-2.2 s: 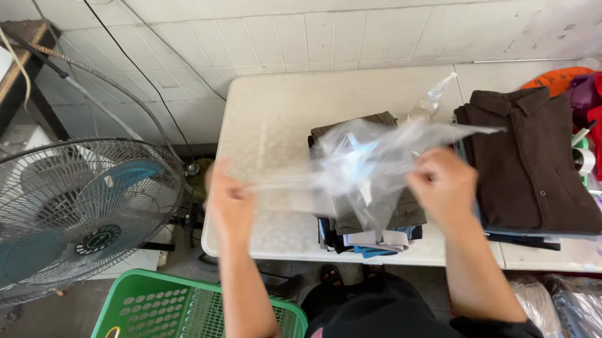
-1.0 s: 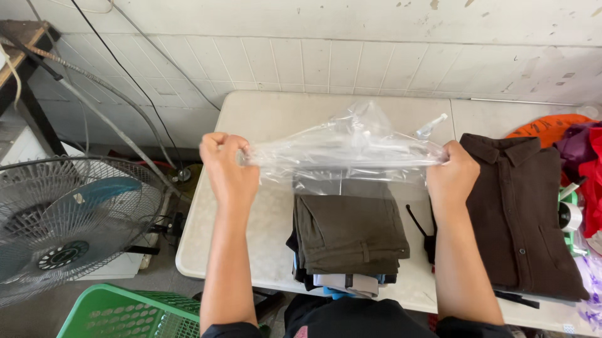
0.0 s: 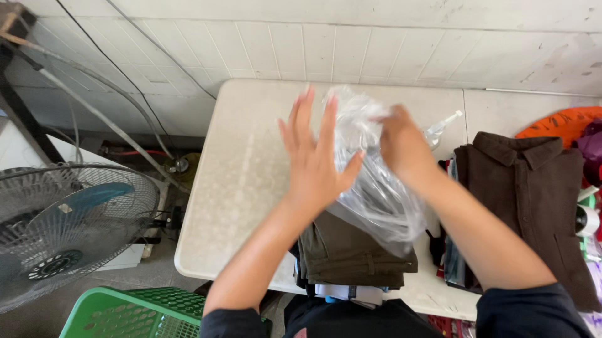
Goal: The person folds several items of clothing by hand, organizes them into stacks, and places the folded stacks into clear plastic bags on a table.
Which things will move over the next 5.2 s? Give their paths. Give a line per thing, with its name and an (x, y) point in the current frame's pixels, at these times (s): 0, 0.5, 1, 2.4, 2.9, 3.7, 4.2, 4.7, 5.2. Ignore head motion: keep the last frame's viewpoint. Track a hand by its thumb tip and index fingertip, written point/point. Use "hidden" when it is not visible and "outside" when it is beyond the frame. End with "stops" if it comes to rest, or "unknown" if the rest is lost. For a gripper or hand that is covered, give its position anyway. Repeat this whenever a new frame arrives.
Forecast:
clear plastic bag: (372, 174) (348, 104) (316, 54) (321, 133) (326, 129) (323, 130) (338, 143) (334, 152) (336, 150)
left hand: (361, 157)/(333, 105) (266, 113)/(262, 110) (260, 110)/(252, 104) (291, 185)/(292, 185) (286, 172)/(296, 168) (297, 184)/(303, 174) (291, 206)/(292, 204) (290, 208)/(287, 203) (296, 207)/(288, 207)
right hand: (383, 140)/(377, 132) (445, 106)/(431, 109) (394, 75)/(409, 70) (387, 176)/(395, 173) (381, 164)/(383, 165) (378, 162)/(388, 175) (395, 183)/(397, 180) (385, 201)/(389, 195) (390, 208)/(389, 201)

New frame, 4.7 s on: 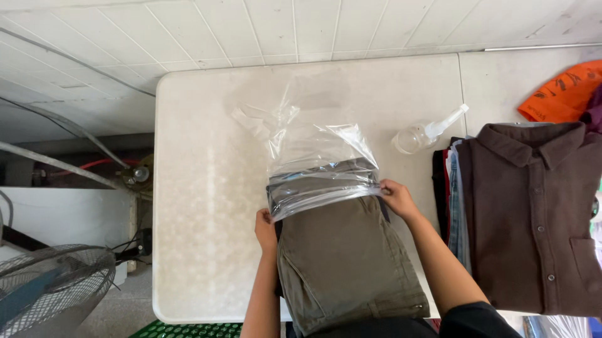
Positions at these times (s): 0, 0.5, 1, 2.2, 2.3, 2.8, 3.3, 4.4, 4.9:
clear plastic bag: (315, 150) (316, 149) (331, 154) (339, 173) (342, 179) (333, 203) (330, 190) (344, 186) (346, 202)
stack of folded clothes topped by olive trousers: (343, 246) (343, 246) (343, 246) (352, 248) (350, 249) (345, 260) (342, 246) (354, 242) (355, 251)
left hand: (274, 223)/(270, 217) (280, 224)/(272, 223) (285, 239)/(287, 237) (315, 252)/(295, 252) (308, 253)/(295, 260) (296, 316)/(301, 306) (291, 273)/(289, 271) (302, 261)/(305, 253) (296, 305)/(294, 290)
right hand: (379, 200)/(383, 194) (386, 209)/(384, 201) (383, 209)/(380, 217) (390, 239)/(405, 243) (396, 241)/(408, 259) (408, 290)/(402, 287) (401, 255)/(397, 246) (391, 274)/(392, 246) (411, 295)/(415, 294)

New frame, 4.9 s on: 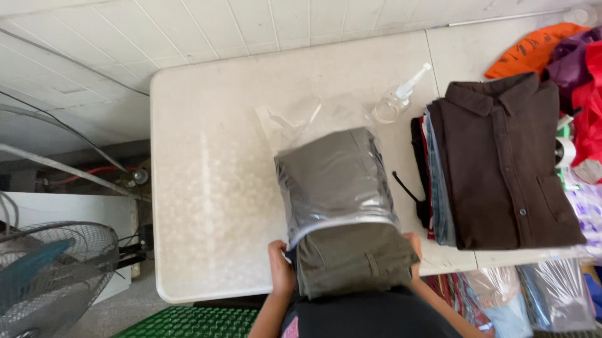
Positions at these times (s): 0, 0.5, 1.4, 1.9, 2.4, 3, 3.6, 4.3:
clear plastic bag: (331, 169) (332, 159) (344, 206) (342, 206) (338, 212) (338, 211) (338, 207) (345, 190)
stack of folded clothes topped by olive trousers: (343, 214) (342, 201) (345, 221) (342, 216) (338, 216) (338, 211) (338, 207) (346, 210)
left hand: (290, 268)/(287, 252) (312, 258)/(303, 237) (326, 302)/(310, 295) (278, 197)/(286, 190) (298, 248)/(292, 233) (296, 289)/(299, 276) (294, 272)/(289, 274) (267, 278)/(259, 237)
right hand: (399, 251)/(402, 250) (403, 262)/(396, 232) (408, 309)/(416, 311) (395, 169)/(372, 165) (401, 229)/(395, 213) (394, 275)/(395, 251) (396, 255)/(400, 251) (443, 220)/(458, 182)

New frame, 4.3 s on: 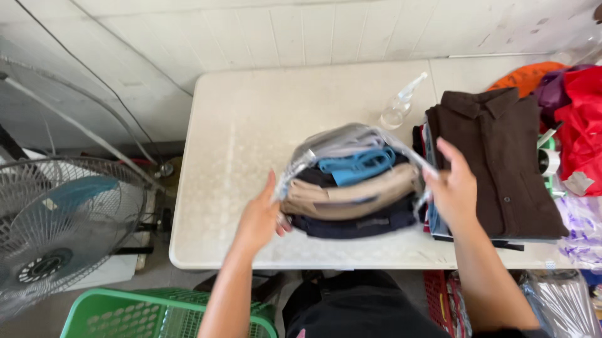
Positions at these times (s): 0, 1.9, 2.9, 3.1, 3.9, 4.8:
clear plastic bag: (350, 169) (312, 145) stops
stack of folded clothes topped by olive trousers: (350, 186) (312, 135) stops
clear plastic bag: hidden hidden (570, 216) (583, 208) outside (368, 197)
right hand: (428, 179)/(440, 147) (517, 269)/(510, 265) (552, 207)/(561, 208) (566, 197)/(570, 200) outside (398, 123)/(431, 109)

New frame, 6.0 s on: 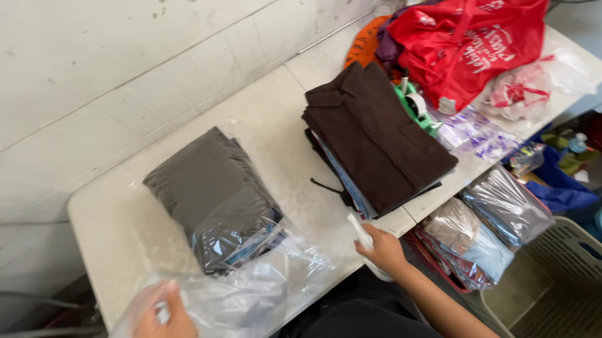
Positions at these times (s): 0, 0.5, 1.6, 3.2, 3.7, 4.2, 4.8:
clear plastic bag: (221, 305) (295, 264) (329, 242) (338, 259) (298, 253) (332, 72) (363, 135)
clear spray bottle: (371, 252) (470, 221) (409, 49) (336, 50) stops
stack of folded clothes topped by brown shirt: (376, 139) (376, 139) (376, 139) (361, 160) (368, 175) (358, 186) (354, 188)
left hand: (171, 290)/(170, 291) (329, 228)/(332, 226) (327, 218)/(324, 218) (348, 202)/(343, 197) (297, 124)/(298, 130) (335, 56)/(348, 69) (366, 150)/(360, 141)
right hand: (358, 249)/(360, 232) (466, 217)/(456, 216) (408, 37)/(416, 12) (378, 81)/(370, 86) (432, 189)/(422, 190) (410, 260)/(410, 261) (402, 125)/(410, 117)

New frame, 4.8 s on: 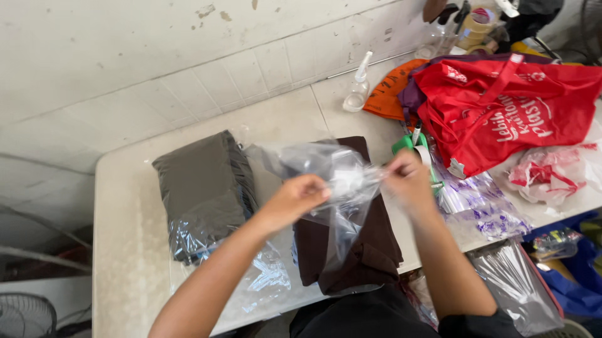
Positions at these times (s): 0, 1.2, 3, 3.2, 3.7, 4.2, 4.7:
clear plastic bag: (334, 183) (352, 161) (308, 59) (312, 80) (312, 109) (312, 130) (313, 123)
left hand: (326, 200)/(326, 190) (275, 156)/(266, 135) (253, 126)/(249, 124) (283, 140)/(274, 133) (288, 169)/(282, 174) (287, 201)/(289, 189) (292, 169)/(290, 167)
right hand: (379, 183)/(389, 178) (415, 164)/(444, 144) (372, 83)/(387, 75) (353, 126)/(358, 119) (369, 158)/(371, 159) (382, 200)/(381, 196) (377, 162)/(375, 158)

